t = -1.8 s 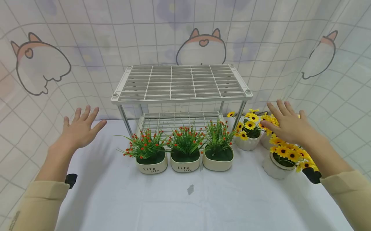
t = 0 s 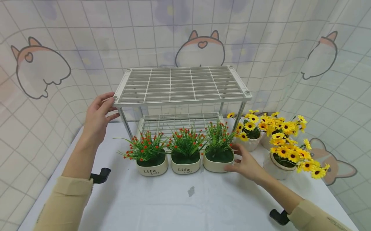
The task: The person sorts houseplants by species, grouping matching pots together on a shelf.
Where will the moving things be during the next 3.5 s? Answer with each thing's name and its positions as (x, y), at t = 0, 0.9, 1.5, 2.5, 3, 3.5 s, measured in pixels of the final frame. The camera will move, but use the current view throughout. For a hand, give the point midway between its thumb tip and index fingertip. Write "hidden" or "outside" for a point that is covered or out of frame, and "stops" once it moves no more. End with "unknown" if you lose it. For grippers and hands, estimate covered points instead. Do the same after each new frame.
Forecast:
orange-flowered plant in plain cream pot: (219, 153) (219, 154) (224, 149) (221, 129) (214, 94) (201, 75)
right hand: (225, 153) (224, 152) (229, 150) (228, 132) (221, 103) (208, 82)

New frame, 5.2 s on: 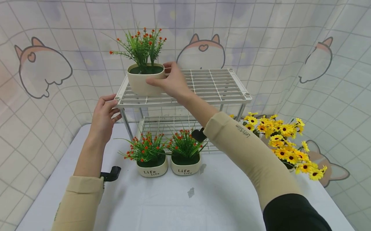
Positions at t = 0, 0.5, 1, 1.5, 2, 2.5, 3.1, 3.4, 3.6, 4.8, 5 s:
right hand: (157, 75) (159, 75) (168, 84) (188, 102) (200, 126) (210, 140) (204, 156) (196, 158) (193, 158) (193, 156) (195, 155)

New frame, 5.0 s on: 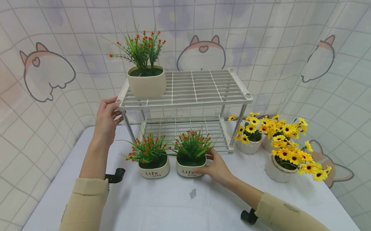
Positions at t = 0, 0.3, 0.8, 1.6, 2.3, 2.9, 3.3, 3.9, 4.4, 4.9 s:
orange-flowered plant in cream 'Life' pot: (191, 157) (195, 158) (206, 150) (218, 120) (214, 75) (202, 71) (196, 70) (189, 68) stops
right hand: (196, 156) (201, 157) (214, 149) (225, 125) (221, 82) (211, 78) (205, 76) (198, 76) (201, 73) (205, 98)

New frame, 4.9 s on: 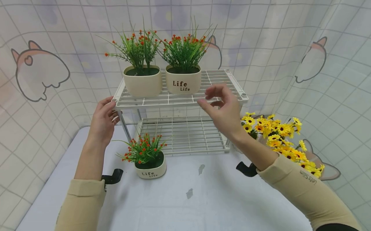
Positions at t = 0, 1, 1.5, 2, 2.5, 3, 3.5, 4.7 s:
orange-flowered plant in cream 'Life' pot: (149, 159) (149, 159) (149, 159) (149, 159) (154, 161) (168, 163) (186, 160) (227, 127)
right hand: (202, 98) (168, 157) (160, 158) (158, 158) (163, 160) (177, 162) (195, 159) (238, 131)

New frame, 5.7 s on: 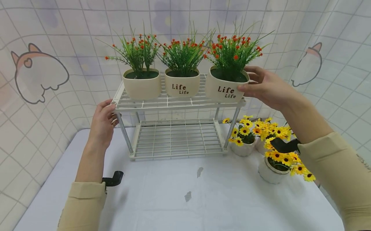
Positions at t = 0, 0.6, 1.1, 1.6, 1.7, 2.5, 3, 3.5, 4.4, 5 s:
orange-flowered plant in cream 'Life' pot: (228, 72) (221, 69) stops
right hand: (238, 79) (228, 76) (233, 78) (247, 89) (249, 93) (252, 134) (254, 156) (259, 173) (277, 166) (276, 158)

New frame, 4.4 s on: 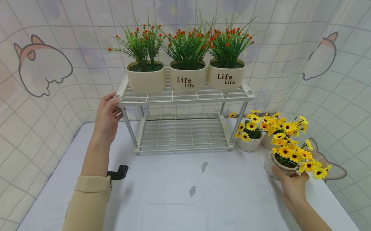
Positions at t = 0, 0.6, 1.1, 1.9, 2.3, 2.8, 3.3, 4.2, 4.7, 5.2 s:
yellow sunflowers in round white pot: (287, 160) (287, 159) (287, 160) (268, 159) (246, 157) (225, 147) (209, 141) (187, 133) (171, 132) (157, 129)
right hand: (285, 163) (283, 155) (283, 155) (261, 154) (241, 153) (221, 146) (205, 140) (189, 136) (175, 135) (162, 132)

